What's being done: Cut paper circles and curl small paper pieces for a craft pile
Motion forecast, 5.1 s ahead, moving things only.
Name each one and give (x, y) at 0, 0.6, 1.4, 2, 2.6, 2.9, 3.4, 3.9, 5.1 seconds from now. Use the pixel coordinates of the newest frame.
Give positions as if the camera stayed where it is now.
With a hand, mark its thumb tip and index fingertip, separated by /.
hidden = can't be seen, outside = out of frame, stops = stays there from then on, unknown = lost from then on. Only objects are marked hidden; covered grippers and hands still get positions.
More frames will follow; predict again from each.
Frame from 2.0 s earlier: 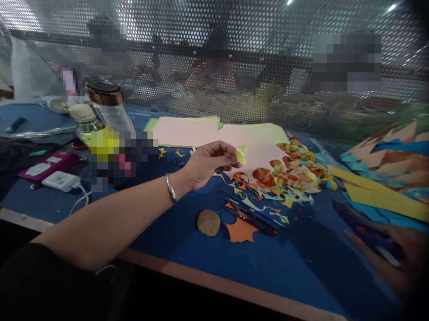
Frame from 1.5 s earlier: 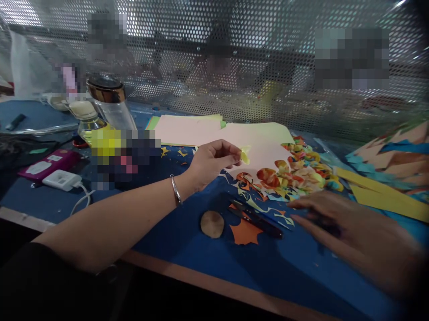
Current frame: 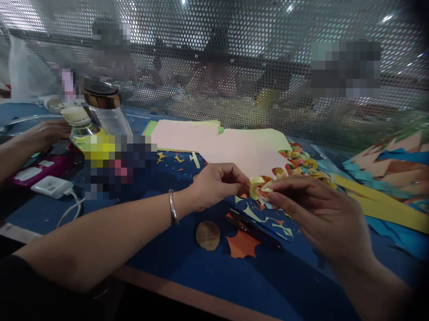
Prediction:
left hand: (254, 193)/(245, 185) (256, 194)/(248, 190) (253, 194)/(246, 188) (239, 187)/(244, 184) (239, 192)/(244, 191) (244, 192)/(243, 191) (246, 193)/(244, 191) (240, 190)/(243, 189) (240, 189)/(244, 191)
right hand: (269, 194)/(268, 191) (265, 195)/(263, 192) (262, 196)/(262, 190) (264, 191)/(267, 181) (260, 193)/(258, 191) (261, 193)/(259, 191) (262, 194)/(259, 192) (267, 192)/(267, 184) (259, 187)/(259, 194)

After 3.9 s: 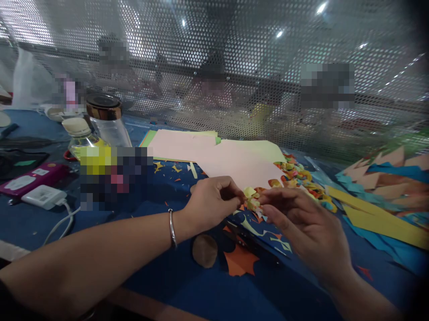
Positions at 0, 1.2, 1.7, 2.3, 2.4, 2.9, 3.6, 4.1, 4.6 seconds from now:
small yellow curled paper piece: (251, 198) (251, 197) (252, 199) (250, 196) (250, 196) (244, 186) (247, 192) (302, 169) hidden
pink paper sheet with cut edge: (241, 161) (241, 161) (241, 161) (241, 161) (241, 161) (241, 161) (241, 161) (241, 161) (245, 170)
left hand: (238, 202)/(241, 201) (237, 202)/(242, 204) (239, 204)/(243, 207) (236, 202)/(242, 203) (236, 200)/(242, 202) (237, 191)/(237, 191) (245, 193)/(240, 193) (303, 172)/(302, 169) (276, 184)/(270, 207)
right hand: (265, 206)/(264, 197) (257, 200)/(257, 207) (255, 200)/(255, 208) (258, 197)/(254, 203) (260, 195)/(255, 201) (257, 199)/(262, 208) (243, 230)/(248, 234) (243, 227)/(246, 228) (260, 201)/(261, 203)

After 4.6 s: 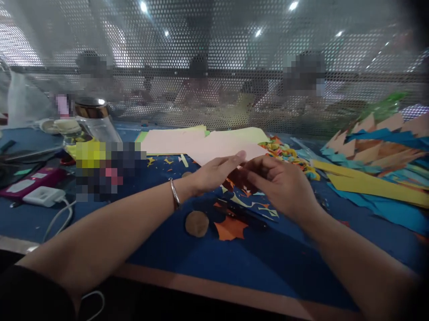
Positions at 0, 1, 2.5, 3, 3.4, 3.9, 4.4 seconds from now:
pink paper sheet with cut edge: (227, 149) (233, 151) (231, 151) (231, 151) (234, 154) (244, 148) (244, 145)
left hand: (251, 154)/(251, 178) (233, 165)/(240, 147) (192, 151)/(194, 143) (231, 167)/(221, 188) (222, 149)/(228, 165) (226, 150)/(229, 154) (228, 146)/(231, 155)
right hand: (241, 173)/(244, 176) (249, 162)/(250, 170) (238, 178)/(245, 186) (238, 169)/(241, 176) (236, 173)/(238, 180) (233, 173)/(241, 181) (239, 169)/(242, 177)

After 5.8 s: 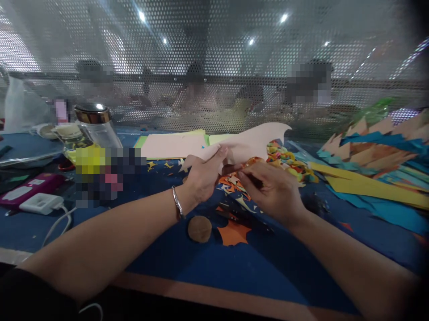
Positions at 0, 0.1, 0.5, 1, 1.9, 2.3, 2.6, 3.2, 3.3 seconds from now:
pink paper sheet with cut edge: (241, 146) (241, 146) (242, 136) (244, 147) (228, 154) (210, 122) (213, 130) hidden hidden
large brown cardboard disc: (199, 229) (199, 229) (199, 229) (199, 229) (199, 229) (199, 229) (199, 229) (215, 199) (237, 174)
left hand: (232, 143)/(227, 151) (232, 143)/(228, 150) (228, 150)/(224, 152) (212, 148)/(208, 148) (239, 153)/(233, 161) (224, 138)/(222, 136) (223, 138)/(218, 136) unknown
right hand: (240, 176)/(240, 184) (237, 182)/(238, 191) (235, 189)/(239, 195) (279, 149)/(268, 163) (247, 163)/(253, 177) (242, 171)/(245, 179) (221, 203)/(222, 200) (219, 212)/(217, 194) (236, 187)/(239, 168)

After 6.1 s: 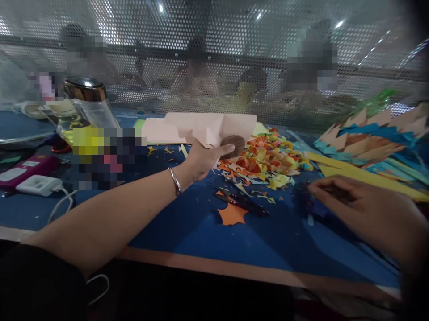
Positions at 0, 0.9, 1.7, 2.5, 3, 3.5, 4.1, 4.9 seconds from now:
pink paper sheet with cut edge: (218, 131) (213, 137) (210, 134) (214, 138) (218, 140) (221, 135) (226, 131) (226, 128)
large brown cardboard disc: (232, 146) (228, 150) (227, 148) (241, 149) (243, 149) (243, 151) (240, 152) (238, 153)
dark scissors: (242, 203) (235, 197) hidden (259, 155) stops
left hand: (240, 147)/(226, 124) (238, 145)/(230, 132) (234, 143)/(227, 145) (250, 141)/(248, 145) (251, 141)/(248, 143) (250, 142)/(243, 134) (250, 148)/(239, 140) (249, 147)/(242, 133)
right hand: (307, 191)/(307, 194) (245, 204)/(242, 204) unknown

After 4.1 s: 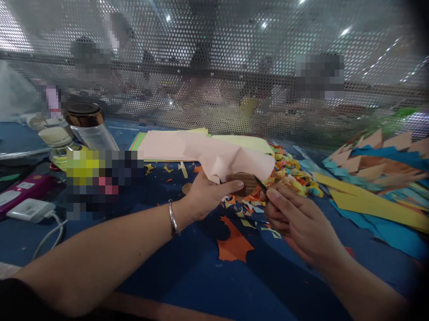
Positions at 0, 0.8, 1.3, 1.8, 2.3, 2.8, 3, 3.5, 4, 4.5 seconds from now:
pink paper sheet with cut edge: (228, 160) (228, 157) (231, 155) (233, 154) (234, 154) (237, 154) (238, 154) (241, 157) (243, 155) (247, 156)
large brown cardboard disc: (243, 184) (241, 184) (239, 186) (238, 188) (237, 190) (237, 192) (237, 192) (238, 195) stops
dark scissors: (267, 191) (267, 192) (265, 193) (264, 194) (261, 197) (261, 197) (261, 196) (261, 198) stops
left hand: (254, 184)/(242, 171) (253, 183)/(245, 162) (247, 185)/(242, 155) (247, 188)/(248, 166) (246, 191)/(251, 170) (246, 192)/(250, 178) (246, 193)/(247, 178) (246, 197)/(242, 188) (246, 202)/(248, 178) (245, 204)/(246, 174)
right hand: (265, 192)/(274, 210) (268, 193)/(275, 210) (266, 193)/(273, 210) (263, 195)/(267, 209) (261, 196)/(261, 208) (261, 196)/(258, 208) (261, 197)/(257, 206) (260, 198)/(260, 211) stops

